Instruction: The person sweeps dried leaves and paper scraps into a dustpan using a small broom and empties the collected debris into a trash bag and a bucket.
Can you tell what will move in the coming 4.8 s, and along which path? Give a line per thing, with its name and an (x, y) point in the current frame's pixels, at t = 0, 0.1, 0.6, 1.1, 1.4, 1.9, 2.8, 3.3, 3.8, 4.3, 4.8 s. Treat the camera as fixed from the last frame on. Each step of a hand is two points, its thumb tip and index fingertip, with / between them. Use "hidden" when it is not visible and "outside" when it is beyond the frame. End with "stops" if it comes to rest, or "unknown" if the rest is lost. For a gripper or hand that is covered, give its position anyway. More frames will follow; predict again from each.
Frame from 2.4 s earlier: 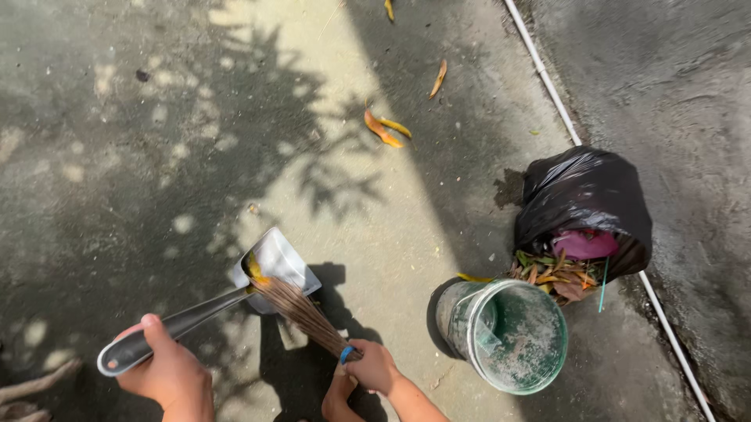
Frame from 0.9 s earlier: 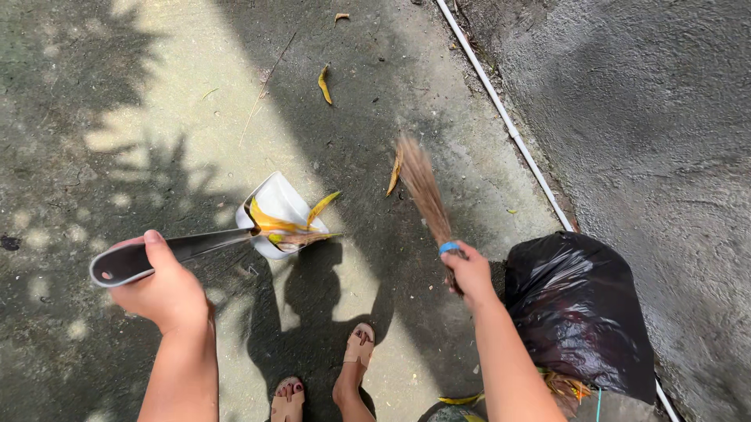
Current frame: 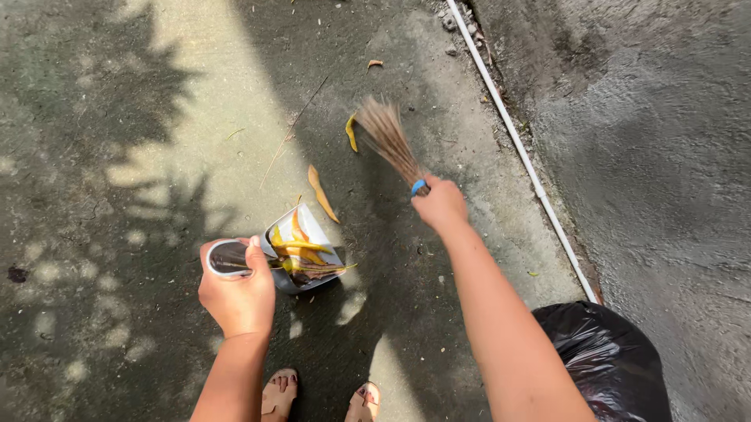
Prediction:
grey long-handled dustpan: (296, 251) (295, 245) (281, 234) (287, 246) (283, 253) (289, 262) outside outside outside outside outside
small stick broom with blue band: (394, 147) (393, 132) (376, 239) (314, 174) (374, 239) (364, 275) outside outside outside outside outside
long orange leaf: (322, 195) (322, 195) (295, 174) (292, 208) hidden hidden hidden hidden hidden hidden hidden
curved yellow leaf: (351, 131) (351, 131) (326, 218) (317, 214) (330, 237) hidden hidden hidden hidden hidden hidden
left hand: (254, 239)/(240, 245) (263, 231)/(249, 239) (263, 230)/(248, 239) (271, 232)/(253, 236) (264, 240)/(247, 245) (258, 264)/(243, 265) outside outside unknown
right hand: (418, 199)/(426, 176) (403, 186)/(410, 170) (427, 282)/(424, 251) (352, 207)/(347, 197) (418, 289)/(411, 261) (370, 336)/(381, 307) outside outside outside outside outside

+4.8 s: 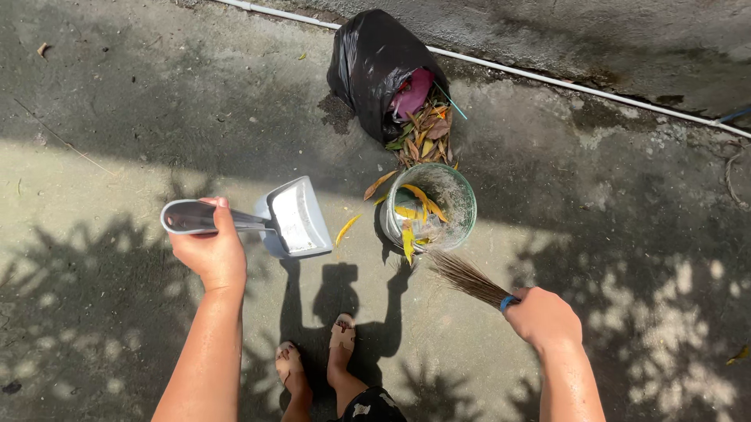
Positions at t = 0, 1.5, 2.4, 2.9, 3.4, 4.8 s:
grey long-handled dustpan: (286, 219) (262, 235) (267, 240) (256, 243) (244, 244) (238, 274)
small stick broom with blue band: (473, 281) (351, 241) (340, 241) (322, 229) (311, 199) (295, 257)
left hand: (222, 200)/(208, 201) (248, 245)/(239, 245) (246, 248)/(236, 247) (247, 246)/(236, 244) (232, 264)/(225, 267) (223, 286)/(215, 283)
right hand: (510, 308)/(511, 296) (362, 270)/(373, 258) (375, 270)/(381, 255) (346, 259)/(350, 253) (330, 233)/(336, 214) (317, 288)/(321, 272)

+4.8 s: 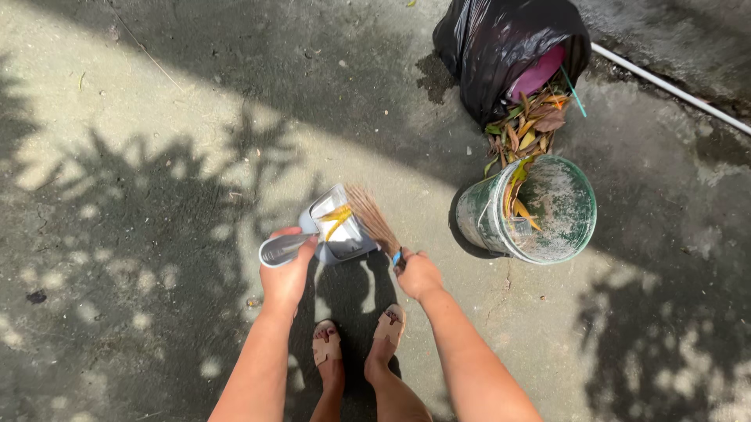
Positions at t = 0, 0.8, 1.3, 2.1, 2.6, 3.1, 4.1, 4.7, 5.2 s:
grey long-handled dustpan: (331, 230) outside outside (494, 259) (416, 246) (413, 218) outside outside outside
small stick broom with blue band: (377, 225) (618, 256) (687, 299) (619, 236) (472, 225) (457, 246) outside outside outside
slim yellow leaf: hidden hidden (407, 201) (407, 201) (407, 201) (345, 206) (131, 54) outside (20, 1)
left hand: (312, 241)/(300, 234) outside outside (458, 238)/(447, 234) (387, 251)/(379, 254) (320, 268)/(322, 274) outside outside outside
right hand: (397, 268)/(402, 250) (631, 354)/(648, 328) (701, 378)/(708, 354) (653, 320)/(661, 302) (488, 251)/(491, 247) (517, 295)/(510, 266) outside outside outside

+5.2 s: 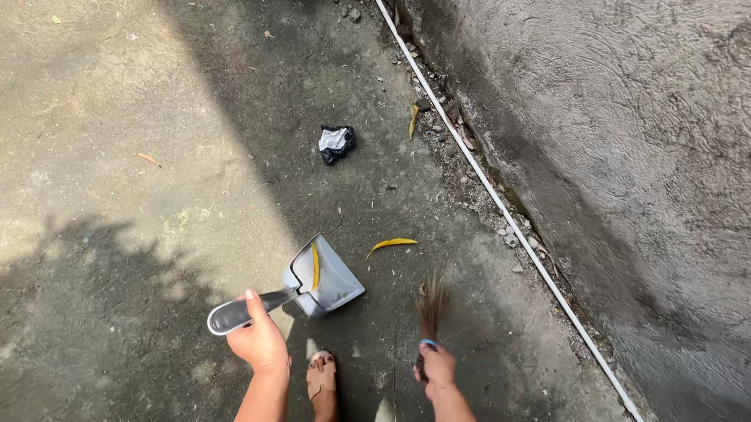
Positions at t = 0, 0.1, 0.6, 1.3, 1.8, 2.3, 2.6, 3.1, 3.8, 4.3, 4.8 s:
grey long-handled dustpan: (315, 281) (311, 276) (286, 225) (278, 183) (278, 191) (259, 216) (254, 225) (373, 269) outside outside hidden
small stick broom with blue band: (431, 314) (391, 307) (427, 250) (438, 121) (337, 194) (382, 243) (310, 276) (405, 328) outside outside outside
crumpled black and white wrapper: (336, 143) (336, 143) (336, 143) (336, 143) (272, 206) (271, 235) (263, 245) (356, 263) outside outside hidden
slim yellow leaf: (316, 266) (317, 270) (292, 232) (273, 211) (262, 204) (267, 233) (270, 232) (364, 221) outside outside outside
long yellow leaf with stem: (393, 243) (393, 243) (393, 243) (393, 243) (393, 243) (393, 243) (325, 273) hidden hidden hidden hidden
thin yellow-brown leaf: (413, 121) (413, 121) (413, 121) (413, 121) (281, 197) (297, 222) (272, 233) (372, 248) hidden hidden hidden
left hand: (250, 293)/(254, 296) (240, 281)/(246, 287) (237, 262)/(227, 266) (204, 218)/(199, 223) (215, 207)/(212, 212) (207, 265)/(195, 274) (188, 254)/(177, 261) (250, 247)/(249, 254) outside outside unknown
right hand: (422, 341)/(423, 345) (383, 341)/(383, 345) (434, 290)/(433, 294) (456, 143)/(453, 148) (386, 221)/(382, 201) (393, 285)/(398, 280) (344, 316)/(351, 308) (440, 408)/(456, 377) outside outside outside

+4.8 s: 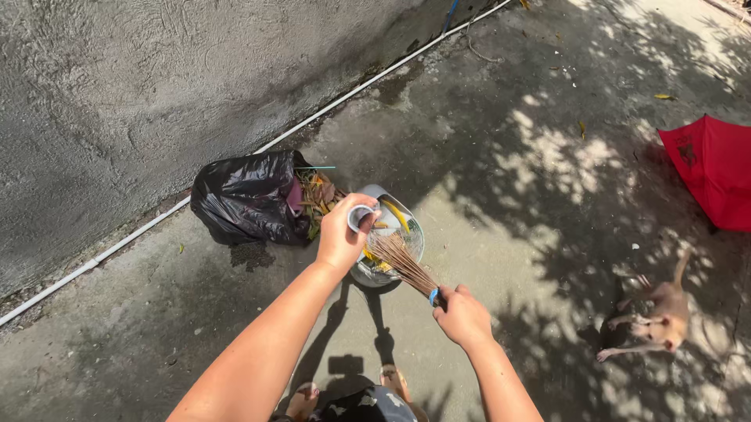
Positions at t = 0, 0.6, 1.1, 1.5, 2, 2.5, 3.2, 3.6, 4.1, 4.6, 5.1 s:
grey long-handled dustpan: (385, 223) (405, 179) (381, 201) (198, 389) outside hidden hidden hidden hidden hidden hidden
small stick broom with blue band: (405, 266) (449, 250) (455, 221) (279, 227) outside outside hidden hidden hidden hidden hidden
left hand: (374, 207)/(366, 199) (421, 207)/(419, 192) (385, 215)/(374, 211) outside unknown
right hand: (438, 311)/(441, 287) (486, 285)/(481, 268) (484, 247)/(486, 230) (306, 249)/(295, 263) outside outside unknown

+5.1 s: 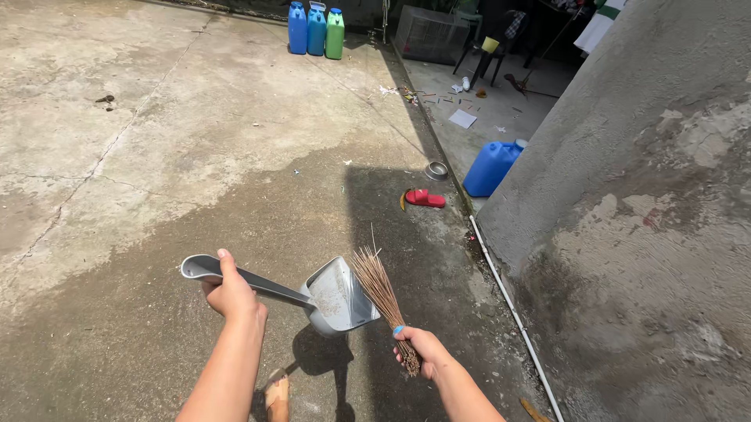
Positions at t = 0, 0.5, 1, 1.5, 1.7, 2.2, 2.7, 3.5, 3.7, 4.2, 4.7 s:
grey long-handled dustpan: (331, 298) (340, 149) (387, 86) (421, 52) (441, 46) (490, 44) (533, 48) (590, 64) (593, 70) (597, 87) (606, 88)
small stick broom with blue band: (381, 295) (399, 189) (411, 126) (438, 90) (459, 88) (496, 77) (540, 80) (606, 92) (604, 99) (621, 111) (593, 113)
left hand: (223, 252)/(227, 267) (302, 105)/(300, 116) (347, 50)/(345, 58) (398, 19)/(396, 27) (424, 17)/(422, 24) (479, 21)/(476, 28) (529, 31)/(526, 36) (587, 56)/(580, 58) (592, 62)/(585, 64) (594, 83)/(587, 84) (599, 82)/(596, 82)
right hand: (398, 335)/(397, 339) (403, 210)/(402, 215) (415, 141)/(414, 146) (435, 101)/(433, 105) (454, 97)/(453, 101) (490, 84)/(489, 86) (533, 83)/(531, 86) (602, 96)/(600, 97) (603, 101)/(604, 104) (621, 114)/(622, 117) (605, 115)/(602, 120)

